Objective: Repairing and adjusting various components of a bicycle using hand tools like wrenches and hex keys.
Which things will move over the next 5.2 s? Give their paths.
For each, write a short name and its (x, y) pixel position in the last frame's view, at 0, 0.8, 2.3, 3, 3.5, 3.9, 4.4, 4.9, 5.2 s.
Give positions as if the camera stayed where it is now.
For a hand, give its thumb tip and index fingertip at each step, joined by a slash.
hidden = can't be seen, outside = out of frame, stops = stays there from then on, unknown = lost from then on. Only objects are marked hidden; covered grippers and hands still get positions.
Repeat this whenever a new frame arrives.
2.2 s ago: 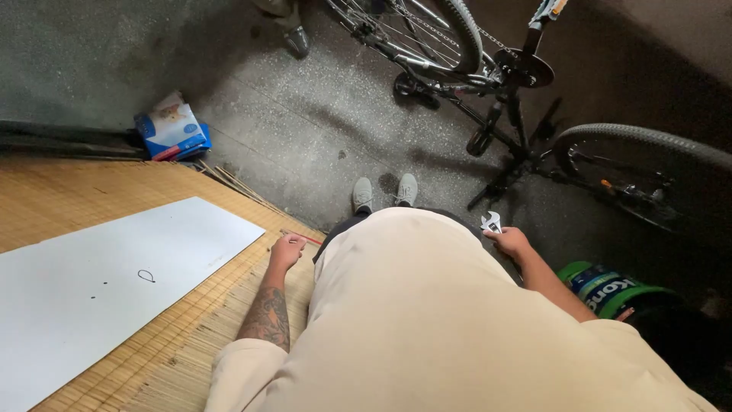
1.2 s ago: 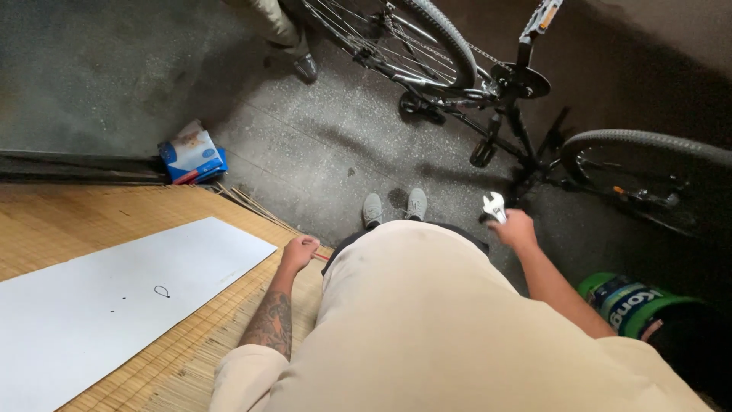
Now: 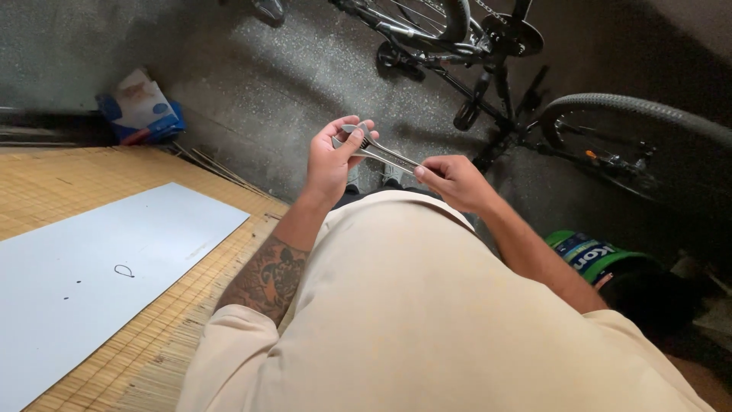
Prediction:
silver adjustable wrench: (385, 154) (374, 144) (369, 152) (375, 152) stops
left hand: (360, 130)/(357, 121) (344, 120)/(338, 115) (332, 127)/(326, 123) (338, 127)/(330, 122) stops
right hand: (417, 170)/(423, 188) (406, 158)/(410, 169) (402, 167)/(415, 182) (409, 167)/(421, 182) stops

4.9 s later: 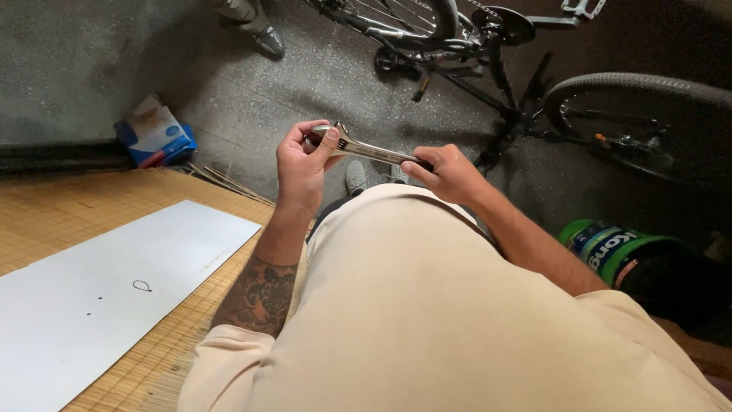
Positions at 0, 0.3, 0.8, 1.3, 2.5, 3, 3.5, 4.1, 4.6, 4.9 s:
silver adjustable wrench: (371, 151) (372, 151) (372, 149) (372, 149) (371, 105) (360, 103) (321, 158) (288, 171) (283, 221) (286, 200)
left hand: (334, 127)/(326, 123) (333, 128)/(325, 125) (333, 127)/(327, 123) (333, 126)/(326, 123) (339, 125)/(329, 107) (350, 131)/(347, 119) (291, 124)/(327, 149) (297, 167)/(295, 183) (292, 221)/(285, 231) (296, 198)/(289, 209)
right hand: (405, 161)/(420, 176) (405, 162)/(420, 175) (405, 161)/(420, 176) (405, 159)/(420, 173) (403, 132)/(413, 168) (397, 129)/(409, 164) (389, 159)/(393, 140) (471, 185)/(477, 187) (465, 182)/(470, 185) (464, 168)/(468, 170)

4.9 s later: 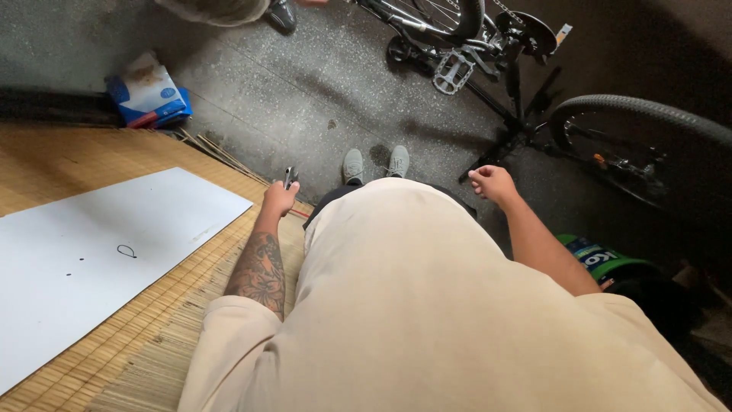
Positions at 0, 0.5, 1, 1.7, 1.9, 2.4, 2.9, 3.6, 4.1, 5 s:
silver adjustable wrench: (286, 183) (280, 199) (283, 187) (280, 194) stops
left hand: (297, 183)/(288, 192) (292, 202)/(282, 209) (295, 189)/(284, 196) (296, 198)/(285, 202) stops
right hand: (469, 173)/(473, 176) (473, 201)/(476, 205) (470, 189)/(473, 192) stops

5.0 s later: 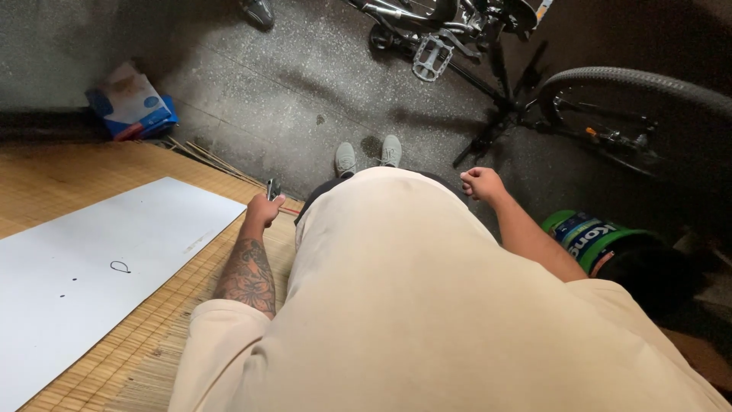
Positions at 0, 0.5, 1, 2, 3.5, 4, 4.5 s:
left hand: (287, 198)/(275, 204) (288, 197)/(278, 204) (289, 197)/(278, 205) (266, 188)/(264, 199) unknown
right hand: (461, 175)/(462, 179) (461, 176)/(462, 180) (461, 177)/(463, 180) (387, 133)/(390, 128) (319, 33)/outside (324, 24)/outside (313, 23)/outside

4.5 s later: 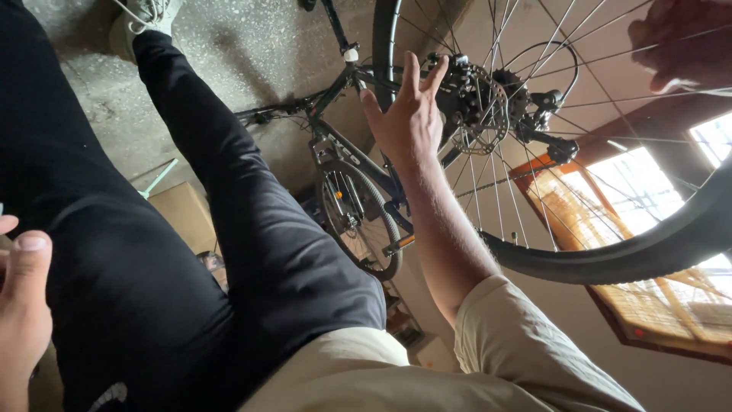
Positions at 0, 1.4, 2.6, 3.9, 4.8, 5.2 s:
silver adjustable wrench: hidden (16, 371) outside outside outside outside
left hand: (30, 234)/(18, 223) (88, 364)/(48, 357) outside outside outside outside
right hand: (364, 91)/(412, 52) (309, 266)/(325, 231) (288, 287)/(283, 280) stops

